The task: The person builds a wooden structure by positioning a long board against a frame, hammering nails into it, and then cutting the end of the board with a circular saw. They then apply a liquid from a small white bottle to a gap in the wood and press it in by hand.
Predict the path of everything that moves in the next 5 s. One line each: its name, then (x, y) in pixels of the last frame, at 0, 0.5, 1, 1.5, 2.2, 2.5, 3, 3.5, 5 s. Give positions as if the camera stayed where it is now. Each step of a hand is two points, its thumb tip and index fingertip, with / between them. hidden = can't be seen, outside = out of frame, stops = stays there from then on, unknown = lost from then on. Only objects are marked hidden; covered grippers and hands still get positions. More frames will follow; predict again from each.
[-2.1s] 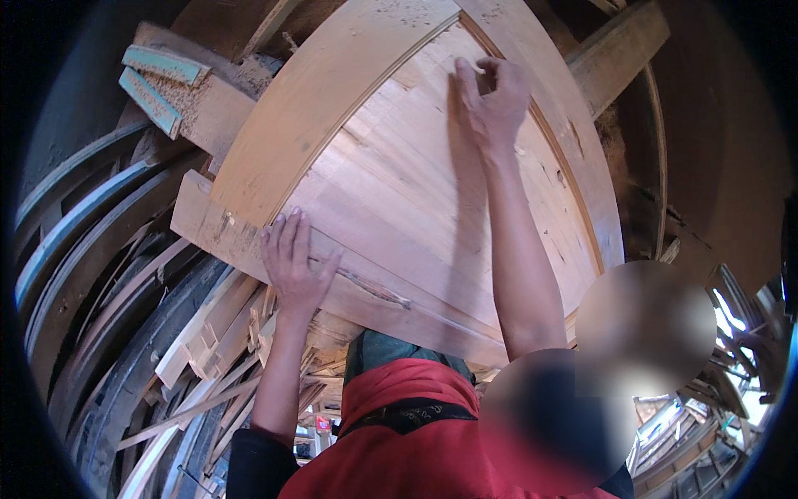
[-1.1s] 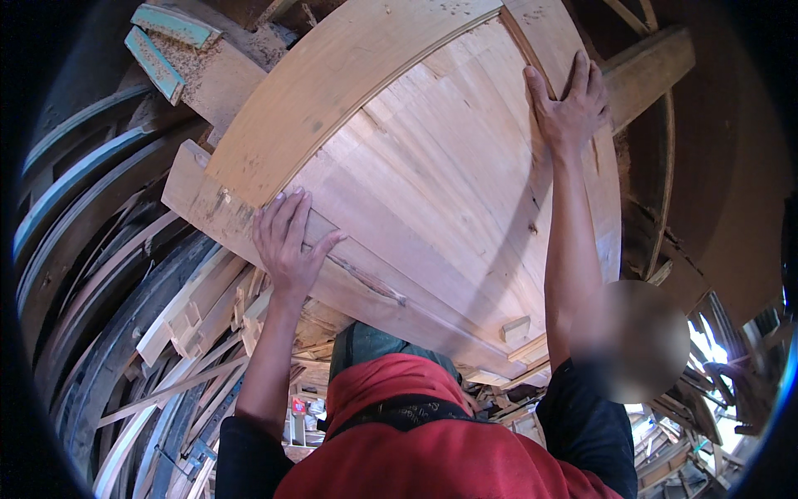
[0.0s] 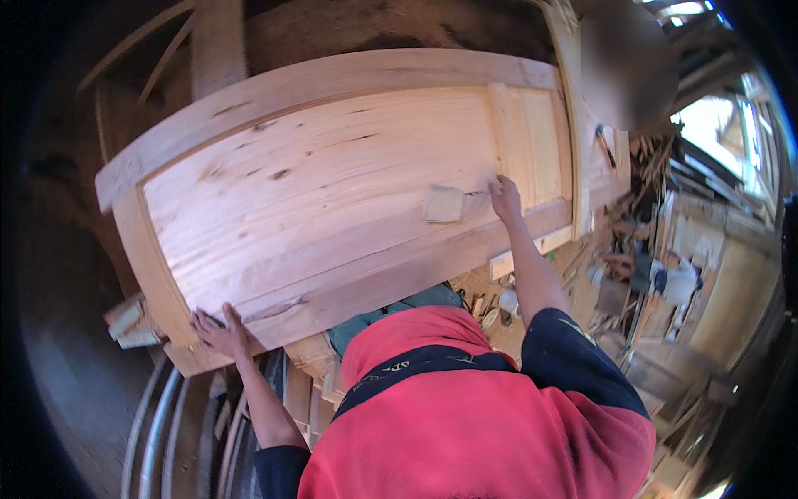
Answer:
left hand: (226, 304)/(196, 309) (303, 265)/(270, 256) (372, 143)/(348, 112) (386, 147)/(362, 112) (384, 147)/(362, 113) (386, 144)/(370, 109) (388, 107)/(371, 62) (391, 104)/(377, 61) (437, 119)/(422, 101)
right hand: (489, 182)/(498, 176) (481, 204)/(485, 188) (485, 152)/(487, 142) (457, 115)/(459, 102) (455, 115)/(458, 104) (464, 173)/(468, 145) (475, 225)/(477, 186) stops

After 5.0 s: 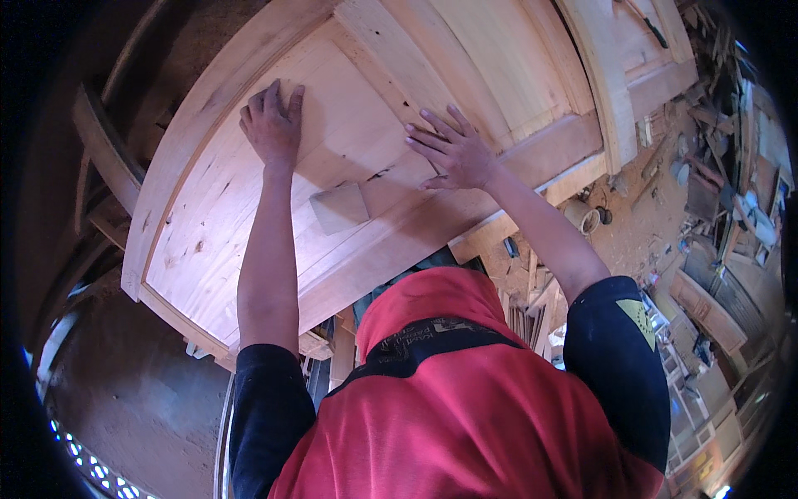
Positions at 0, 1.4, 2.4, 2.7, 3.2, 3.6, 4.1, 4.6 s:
left hand: (302, 90)/(275, 82) (295, 84)/(271, 75) (430, 264)/(414, 255) (467, 238)/(474, 203) (460, 202)/(471, 162) (570, 219)/(573, 196) (584, 210)/(579, 200) (634, 231)/(632, 223)
right hand: (422, 189)/(408, 139) (419, 178)/(403, 132) (506, 220)/(507, 215) (552, 244)/(552, 244) (484, 281)/(484, 277) (511, 287)/(506, 287) (562, 308)/(557, 308) (556, 293)/(551, 291)

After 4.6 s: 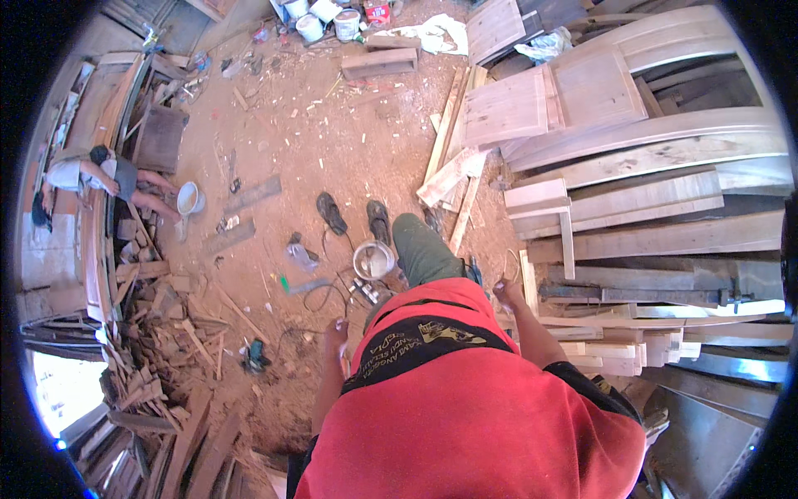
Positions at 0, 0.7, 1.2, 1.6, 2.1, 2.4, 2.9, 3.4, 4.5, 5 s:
small white glue bottle: hidden hidden hidden hidden outside outside outside outside (230, 47) (223, 87)
white conical bottle cap: hidden hidden hidden hidden hidden hidden hidden hidden (235, 51) (270, 77)
left hand: (347, 320)/(342, 318) (313, 170)/(316, 180) (302, 128)/(302, 138) (244, 59)/(244, 65) (259, 61)/(261, 68) (254, 54)/(255, 60) (237, 58)/(237, 64) (246, 48)/(247, 54) (246, 58)/(242, 62) (289, 76)/(286, 89)
right hand: (492, 288)/(495, 286) (418, 66)/(421, 67) (367, 69)/(373, 70) (336, 27)/(341, 28) outside outside outside outside (245, 50)/(251, 61) (242, 86)/(251, 97)

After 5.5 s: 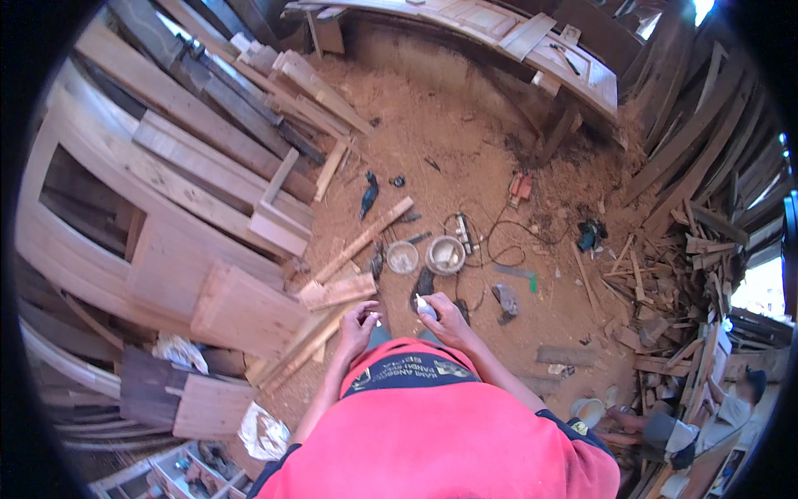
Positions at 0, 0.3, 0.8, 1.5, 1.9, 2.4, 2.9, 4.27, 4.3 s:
small white glue bottle: (425, 308) (390, 227) (407, 113) (442, 30) (427, 4) outside outside outside outside
white conical bottle cap: (377, 322) (350, 242) (385, 132) (383, 69) (369, 21) (362, 9) outside stops
left hand: (377, 314)/(377, 304) (355, 240)/(362, 231) (398, 141)/(394, 135) (389, 77)/(387, 79) (370, 31)/(371, 28) (368, 16)/(372, 15) (344, 1)/(344, 1) (310, 18)/(309, 21) (310, 18)/(308, 22)
right hand: (423, 316)/(422, 301) (390, 245)/(390, 229) (403, 132)/(399, 122) (441, 45)/(442, 45) (428, 17)/(430, 16) (400, 9)/(402, 9) (399, 5)/(404, 5) outside outside

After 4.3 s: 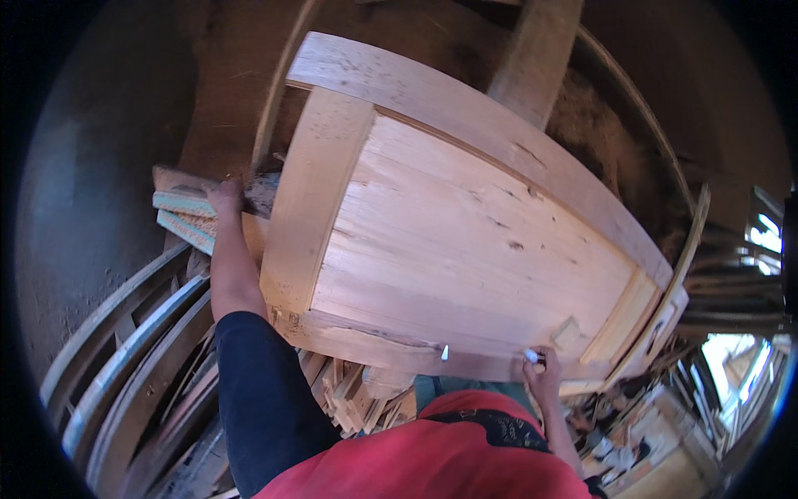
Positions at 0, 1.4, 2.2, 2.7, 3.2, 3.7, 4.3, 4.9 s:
small white glue bottle: (532, 356) (523, 360) (528, 359) (523, 360) (521, 360) (521, 359) (513, 360) (512, 367)
left hand: (235, 187)/(235, 186) (296, 210)/(293, 205) (348, 249)/(334, 217) (344, 253)/(330, 219) (352, 244)/(334, 210) (228, 187)/(227, 183) (234, 179)/(231, 180) (331, 217)/(326, 209)
right hand: (529, 362)/(536, 352) (518, 364)/(525, 356) (523, 363)/(530, 354) (520, 364)/(526, 356) (514, 364)/(521, 356) (516, 363)/(523, 355) (510, 365)/(515, 357) (510, 371)/(515, 363)

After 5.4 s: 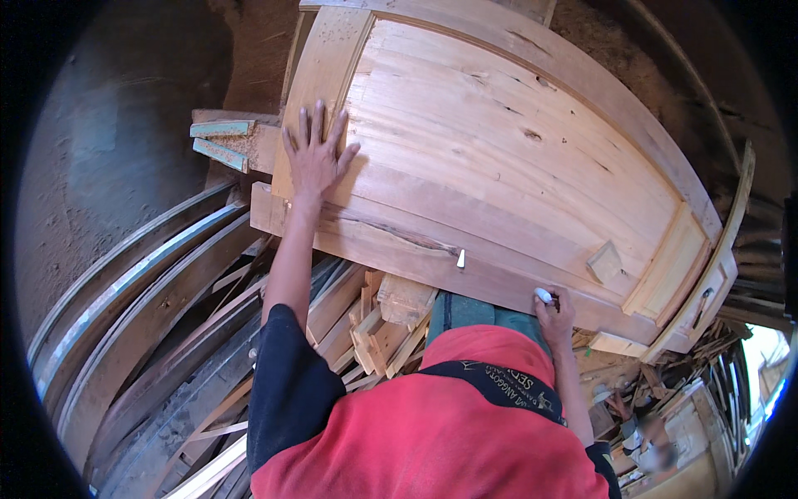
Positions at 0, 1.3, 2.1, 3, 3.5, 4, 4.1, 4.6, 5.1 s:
small white glue bottle: (545, 296) (515, 285) (505, 233) (492, 229) (379, 130) (366, 123) stops
right hand: (540, 300)/(546, 292) (512, 290)/(516, 280) (501, 238)/(508, 227) (486, 237)/(493, 224) (381, 136)/(385, 122) (367, 127)/(374, 123) stops

